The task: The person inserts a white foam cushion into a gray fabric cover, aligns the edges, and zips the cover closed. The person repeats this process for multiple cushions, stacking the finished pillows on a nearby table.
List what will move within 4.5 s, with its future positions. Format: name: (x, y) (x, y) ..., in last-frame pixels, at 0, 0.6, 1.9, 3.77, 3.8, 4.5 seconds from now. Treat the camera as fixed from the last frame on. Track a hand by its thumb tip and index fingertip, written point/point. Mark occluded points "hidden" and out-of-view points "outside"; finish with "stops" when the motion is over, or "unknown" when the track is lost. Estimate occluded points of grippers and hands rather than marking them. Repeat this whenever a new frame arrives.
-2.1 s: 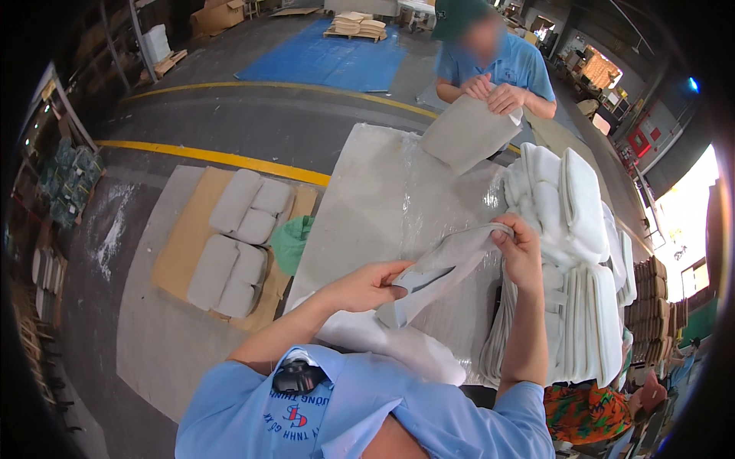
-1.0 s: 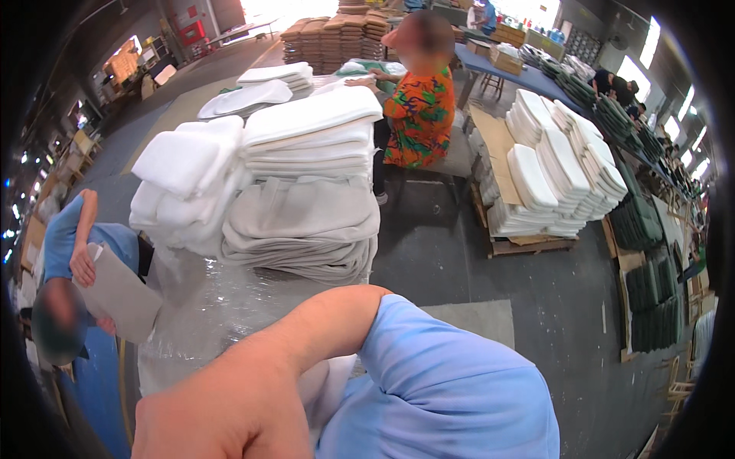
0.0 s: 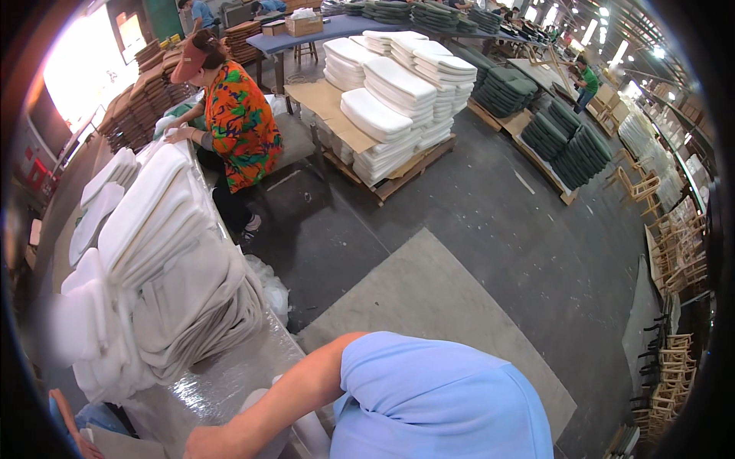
gray fabric cushion cover: (262, 419) hidden outside outside outside outside
white foam cushion: (310, 430) (310, 430) (310, 430) (310, 430) (310, 430) (328, 448)

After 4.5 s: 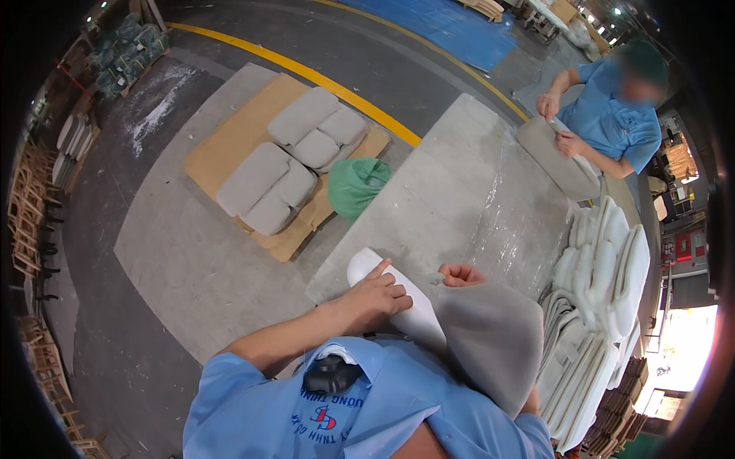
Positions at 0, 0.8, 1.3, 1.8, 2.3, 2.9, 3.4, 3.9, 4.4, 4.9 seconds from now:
gray fabric cushion cover: (491, 339) (456, 315) (416, 303) (404, 295) (408, 315) (417, 296) (387, 269) (383, 266) (383, 268) (377, 278)
white foam cushion: (404, 304) (367, 277) (356, 265) (392, 320) (423, 365) (397, 340) (362, 317) (404, 349) (410, 345) (408, 344)
left hand: (383, 311)/(401, 304) (391, 301)/(413, 289) (347, 284)/(365, 288) (357, 283)/(352, 265) (343, 279)/(355, 259) (351, 262)/(365, 253) (328, 227)/(336, 229) (352, 229)/(359, 232) (362, 223)/(367, 226) (368, 214)/(371, 217)
right hand: (445, 275)/(444, 284) (408, 273)/(408, 275) (354, 263)/(359, 266) (367, 239)/(363, 244) (493, 386)/(504, 336) (463, 362)/(476, 345) (408, 358)/(429, 351) (351, 313)/(367, 297) (367, 341)/(380, 315) (384, 357)/(392, 329)

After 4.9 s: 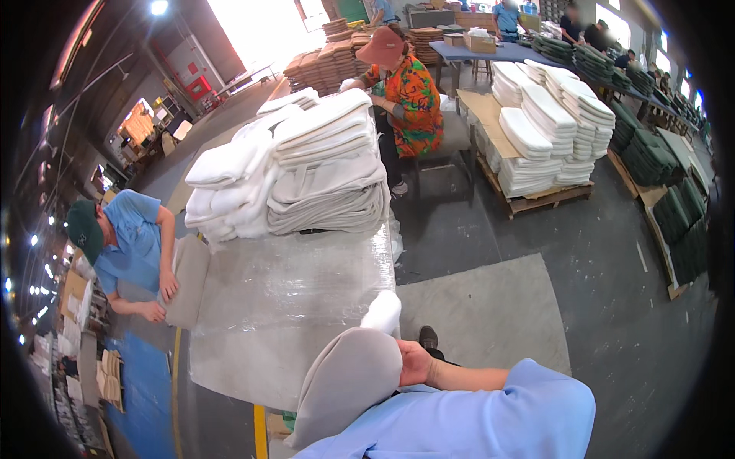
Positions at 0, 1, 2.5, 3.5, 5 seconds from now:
white foam cushion: (381, 316) (395, 316) (394, 322) (400, 320) (398, 314)
left hand: (316, 411)/(317, 408) (371, 348)/(375, 344) (387, 362)/(390, 368) (391, 359)/(402, 362) (396, 350)/(385, 352)
right hand: (390, 338)/(364, 352) (386, 351)/(390, 348) (396, 361)/(390, 362) (404, 351)/(396, 359) (396, 352)/(389, 359)

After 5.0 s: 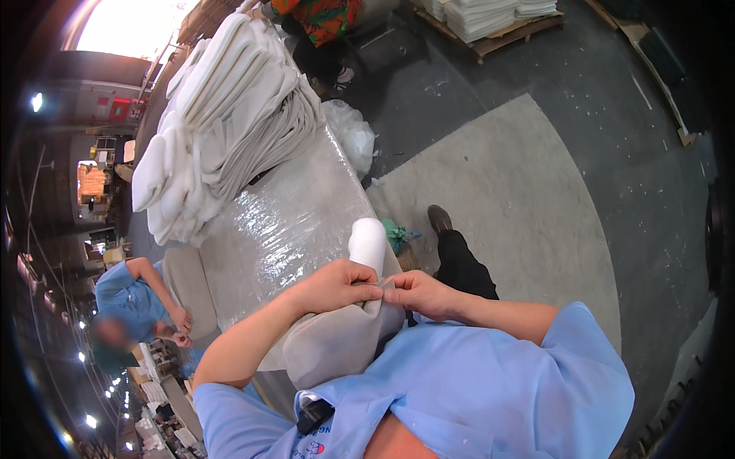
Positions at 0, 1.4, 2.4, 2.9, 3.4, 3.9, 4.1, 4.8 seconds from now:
gray fabric cushion cover: (335, 342) (333, 280) (357, 283) (382, 292) (391, 296) (388, 297) (386, 295) (312, 294)
white foam cushion: (367, 247) hidden hidden hidden hidden hidden hidden (277, 333)
left hand: (379, 295)/(369, 299) (364, 225)/(356, 231) (377, 220)/(368, 239) (388, 212)/(389, 227) (363, 257)/(370, 265) (359, 299)/(362, 310) (355, 300)/(358, 310) (346, 336)/(349, 328)
right hand: (382, 293)/(379, 301) (367, 226)/(368, 231) (382, 225)/(385, 239) (399, 223)/(391, 230) (410, 214)/(400, 222) (410, 207)/(404, 195) (384, 248)/(349, 236) (334, 285)/(319, 272)

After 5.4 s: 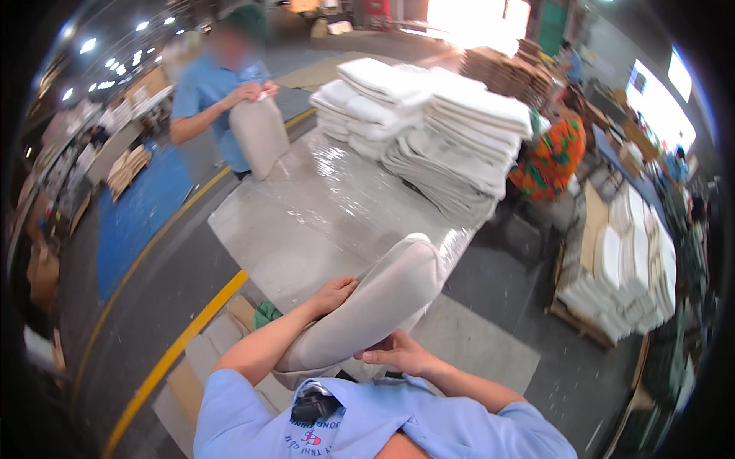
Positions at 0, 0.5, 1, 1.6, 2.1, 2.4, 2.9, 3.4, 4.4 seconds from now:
gray fabric cushion cover: (365, 308) (361, 324) (365, 345) (389, 361) (389, 362) (386, 363) (381, 363) (378, 357) (365, 326)
white foam cushion: (416, 239) (430, 310) (425, 331) (354, 318) (351, 319) (346, 319) (334, 317) (411, 327) (421, 321)
left hand: (360, 281)/(364, 288) (370, 310)/(363, 319) (391, 325)/(380, 331) (401, 340)/(398, 336) (401, 339)/(400, 333) (402, 338)/(399, 331) (401, 338)/(398, 334) (403, 333)/(397, 335) (385, 301)/(379, 307)
right hand: (365, 355)/(358, 335) (347, 359)/(347, 346) (442, 339)/(438, 342) (425, 331)/(418, 331) (420, 323)/(420, 325) (412, 329)/(413, 336) (406, 332)/(414, 339) (426, 313)/(423, 316) (418, 336)/(416, 336)

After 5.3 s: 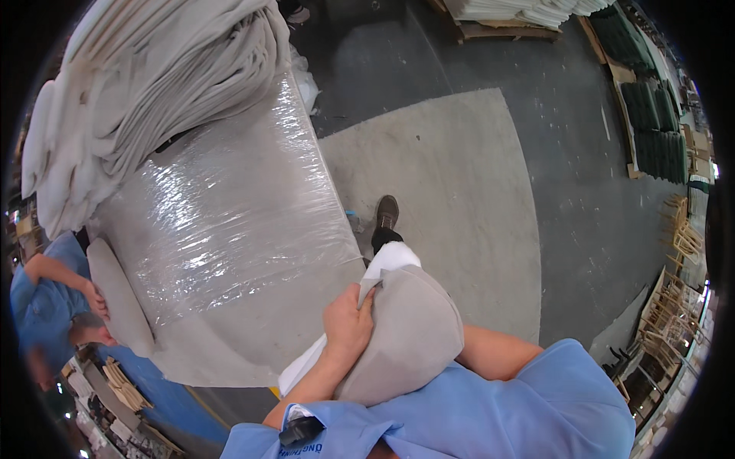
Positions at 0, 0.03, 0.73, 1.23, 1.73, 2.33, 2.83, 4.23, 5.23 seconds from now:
gray fabric cushion cover: (402, 335) (403, 334) (375, 333) (380, 333) (378, 334) (382, 336) (386, 338) (404, 325) (399, 320)
white foam cushion: (388, 260) (389, 260) (388, 253) (388, 256) (388, 257) hidden hidden (277, 344) (273, 342)
left hand: (368, 290)/(365, 291) (370, 289)/(366, 292) (355, 291)/(350, 300) (366, 273)/(360, 282) (369, 268)/(365, 275) (360, 280)/(363, 277) (370, 285)/(374, 280) (405, 245)/(395, 259) (401, 247)/(394, 251)
right hand: (412, 258)/(387, 277) (412, 260)/(387, 280) (415, 256)/(388, 272) (403, 264)/(379, 270) (400, 273)/(384, 273) (410, 253)/(401, 250) (404, 267)/(400, 266) (412, 242)/(414, 252) (419, 254)/(415, 265)

